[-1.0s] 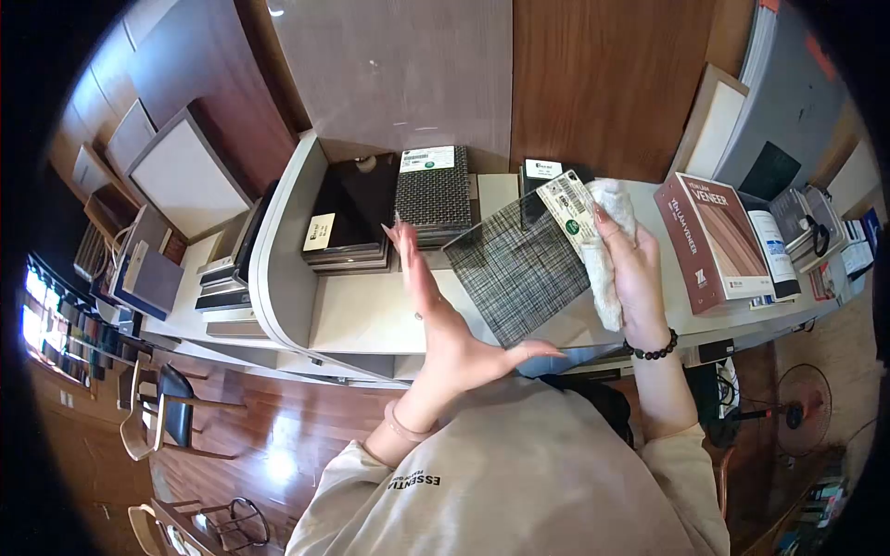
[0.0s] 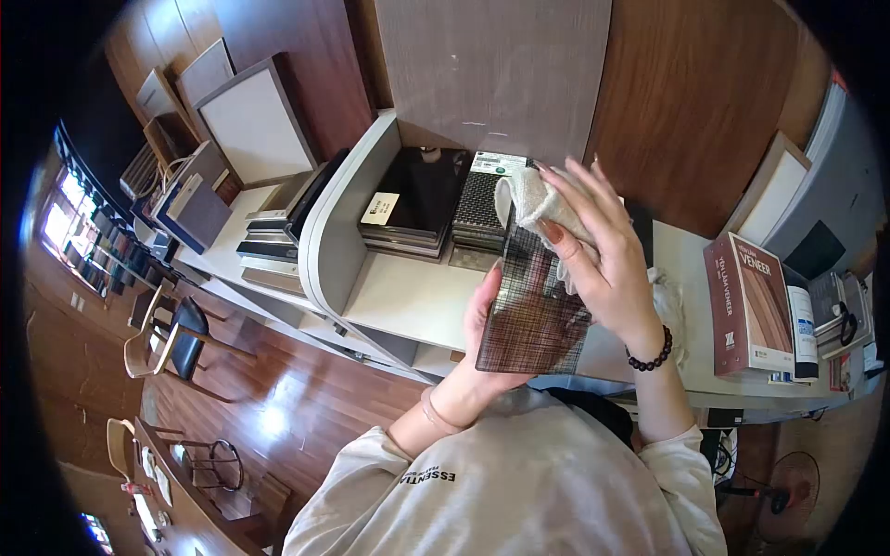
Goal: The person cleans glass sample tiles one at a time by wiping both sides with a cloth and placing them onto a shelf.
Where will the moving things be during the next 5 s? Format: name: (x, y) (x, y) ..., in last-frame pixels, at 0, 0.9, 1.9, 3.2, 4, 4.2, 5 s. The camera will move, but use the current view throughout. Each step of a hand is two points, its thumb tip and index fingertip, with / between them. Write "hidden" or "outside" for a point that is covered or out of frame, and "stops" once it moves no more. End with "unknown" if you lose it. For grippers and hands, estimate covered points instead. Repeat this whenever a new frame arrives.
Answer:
woven mesh glass sample tile: (535, 295) (472, 278) (499, 217) (497, 195) stops
white wiping cloth: (542, 211) (651, 298) (633, 305) (633, 305) (592, 216) (433, 155) (512, 291)
left hand: (491, 266)/(553, 251) (434, 259)/(482, 229) (472, 243)/(448, 197) (457, 223)/(454, 197) (408, 265)/(394, 225) (409, 266)/(392, 225) (425, 285)/(394, 226)
right hand: (565, 222)/(563, 173) (662, 314)/(661, 284) (559, 247)/(546, 223) (509, 237)/(532, 198) (598, 231)/(606, 202) (445, 145)/(436, 129) (515, 311)/(508, 286)

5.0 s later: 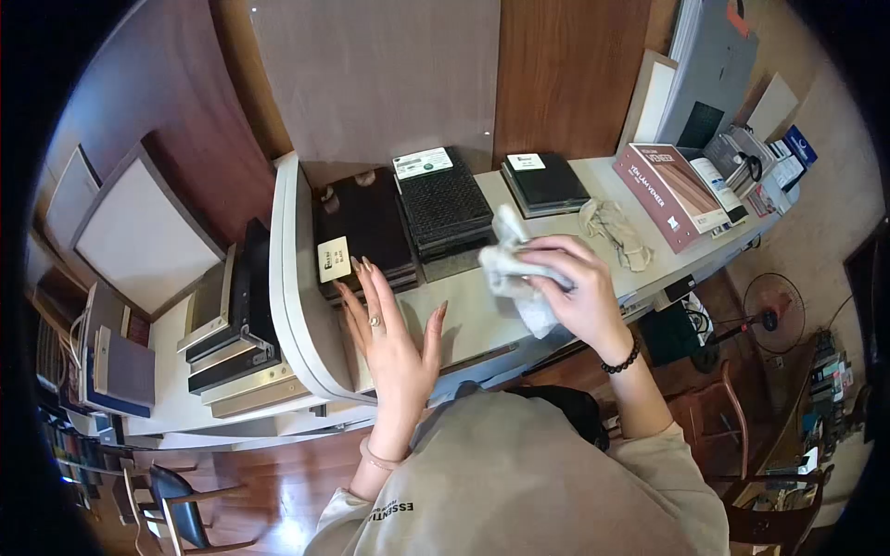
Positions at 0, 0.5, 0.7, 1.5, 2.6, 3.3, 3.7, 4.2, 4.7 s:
white wiping cloth: (517, 271) (635, 232) (644, 235) stops
left hand: (436, 309)/(379, 266) (573, 285)/(572, 245) (613, 280)/(620, 244) (781, 360)/(780, 350) (661, 499)/(666, 517) (702, 463)/(703, 435) (749, 383)/(753, 334) (569, 210)/(558, 168) (564, 207)/(559, 184)
right hand: (534, 285)/(521, 266) (644, 231)/(644, 212) (633, 231)/(632, 206) (706, 231)/(689, 206) (796, 327)/(778, 291) (804, 353)/(791, 313) (813, 319)/(800, 281) (829, 306)/(821, 268) (617, 198)/(606, 193)

